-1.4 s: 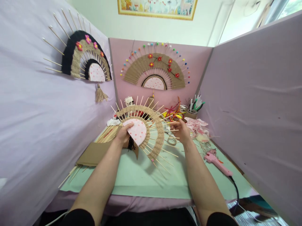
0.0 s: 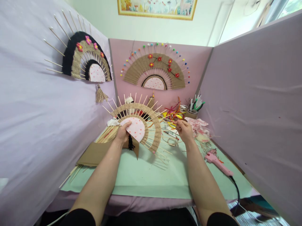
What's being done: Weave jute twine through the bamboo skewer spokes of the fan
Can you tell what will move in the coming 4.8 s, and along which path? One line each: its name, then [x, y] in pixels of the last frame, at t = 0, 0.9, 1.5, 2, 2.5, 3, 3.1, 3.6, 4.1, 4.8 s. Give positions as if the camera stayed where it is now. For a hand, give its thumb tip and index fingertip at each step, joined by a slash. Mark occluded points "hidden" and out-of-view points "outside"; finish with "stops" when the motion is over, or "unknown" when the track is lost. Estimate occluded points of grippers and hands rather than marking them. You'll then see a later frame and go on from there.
woven skewer fan with pink center: [140, 122] [140, 119] [136, 118] [133, 117] [133, 118] [136, 117] [137, 117] [137, 116] [135, 116] [134, 116]
left hand: [131, 122]/[132, 120] [132, 122]/[133, 120] [129, 120]/[129, 119] [126, 120]/[126, 118] [127, 120]/[127, 118] [130, 120]/[130, 118] stops
right hand: [178, 120]/[177, 124] [166, 127]/[163, 124] [172, 125]/[170, 124] [175, 123]/[175, 124] [176, 124]/[175, 126] [166, 130]/[165, 130] [165, 132]/[164, 131] [168, 128]/[166, 126] [171, 129]/[169, 127] [173, 125]/[172, 127]

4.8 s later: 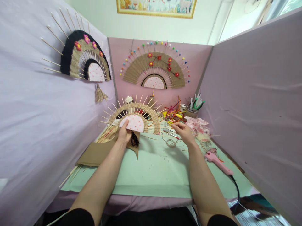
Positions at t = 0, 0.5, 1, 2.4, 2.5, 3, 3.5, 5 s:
woven skewer fan with pink center: [134, 116] [133, 115] [133, 115] [133, 116] [133, 116] [137, 118] [139, 119] [139, 120]
jute twine strand: [170, 140] [171, 141] [167, 140] [170, 140] [169, 140] [162, 137] [161, 142] [156, 146]
left hand: [129, 120]/[129, 118] [128, 120]/[128, 118] [128, 121]/[128, 119] [128, 122]/[127, 119] [128, 122]/[127, 120] [131, 122]/[131, 119] [134, 123]/[134, 121] [146, 128]/[155, 128]
right hand: [173, 125]/[172, 127] [174, 126]/[172, 127] [160, 130]/[157, 130] [172, 130]/[172, 132] [167, 133]/[167, 135] [161, 137]/[159, 140] [161, 137]/[157, 130] [153, 139]/[152, 140]

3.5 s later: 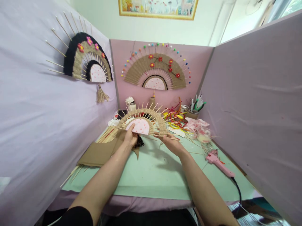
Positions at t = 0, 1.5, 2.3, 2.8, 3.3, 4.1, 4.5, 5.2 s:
jute twine strand: [161, 143] [157, 147] [159, 146] [163, 139] [167, 142] [171, 141] [171, 141] [167, 143]
left hand: [135, 124]/[135, 121] [147, 129]/[156, 129] [145, 130]/[150, 128] [145, 132]/[152, 128] [145, 133]/[153, 130] [143, 131]/[150, 127] [143, 131]/[150, 126] [147, 135]/[157, 134]
right hand: [162, 138]/[157, 131] [154, 140]/[153, 141] [157, 138]/[153, 141] [160, 137]/[161, 144] [162, 136]/[163, 141] [178, 134]/[175, 138] [176, 135]/[176, 141] [167, 136]/[168, 142]

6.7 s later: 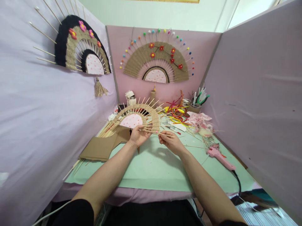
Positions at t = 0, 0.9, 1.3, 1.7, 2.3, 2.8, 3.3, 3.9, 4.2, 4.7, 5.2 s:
woven skewer fan with pink center: [137, 116] [142, 117] [141, 116] [142, 116] [137, 114] [146, 117] [145, 117] [141, 115] [141, 114] [148, 118] [148, 116]
jute twine strand: [160, 135] [165, 135] [167, 136] [168, 137] [173, 135] stops
left hand: [144, 127]/[150, 121] [147, 129]/[156, 125] [147, 130]/[158, 128] [147, 131]/[158, 129] [144, 128]/[153, 126] [148, 132]/[158, 132] [146, 132]/[156, 126] [141, 130]/[150, 124] [139, 131]/[148, 126] [143, 134]/[153, 130] [143, 131]/[152, 128]
right hand: [161, 134]/[159, 136] [162, 134]/[161, 131] [167, 131]/[166, 132] [168, 130]/[169, 131] [180, 125]/[180, 126] [173, 127]/[173, 129] [173, 126]/[173, 129] [176, 125]/[177, 127] [179, 125]/[179, 126] [173, 127]/[173, 129] [174, 127]/[175, 130]

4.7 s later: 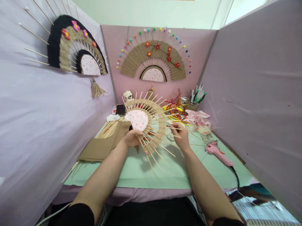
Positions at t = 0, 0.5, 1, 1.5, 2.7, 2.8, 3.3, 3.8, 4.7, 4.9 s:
woven skewer fan with pink center: [146, 118] [146, 116] [143, 114] [143, 115] [150, 121] [150, 121] [147, 119] [147, 122] [153, 128] [152, 127]
jute twine strand: [170, 132] [171, 133] [171, 133] [172, 133] [172, 134] [172, 134] [172, 133] stops
left hand: [141, 134]/[151, 130] [142, 131]/[150, 127] [140, 129]/[145, 125] [137, 129]/[143, 124] [141, 128]/[148, 126] [141, 128]/[147, 126] [139, 127]/[144, 125] [138, 129]/[144, 126] [142, 130]/[146, 131] [141, 129]/[146, 130]
right hand: [171, 126]/[171, 128] [171, 125]/[173, 128] [175, 124]/[176, 126] [179, 124]/[179, 125] [174, 125]/[174, 127] [174, 124]/[175, 127] [181, 122]/[181, 124] [183, 122]/[182, 123] [178, 123]/[178, 125] [179, 122]/[178, 124]

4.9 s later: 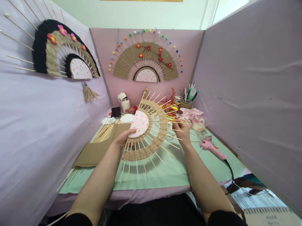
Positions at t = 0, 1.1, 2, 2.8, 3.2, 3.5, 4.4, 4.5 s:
woven skewer fan with pink center: [147, 128] [146, 128] [150, 130] [152, 130] [148, 132] [148, 133] [150, 136] [151, 136]
jute twine strand: [170, 132] [173, 132] [174, 130] [176, 128] [172, 130] [173, 130] [177, 131] [177, 131]
left hand: [137, 131]/[142, 131] [136, 130]/[141, 131] [137, 133]/[144, 134] [141, 134]/[145, 135] [138, 136]/[141, 133] [137, 135]/[141, 132] [138, 138]/[143, 135] [138, 139]/[144, 136]
right hand: [173, 121]/[173, 123] [182, 119]/[181, 121] [174, 121]/[174, 123] stops

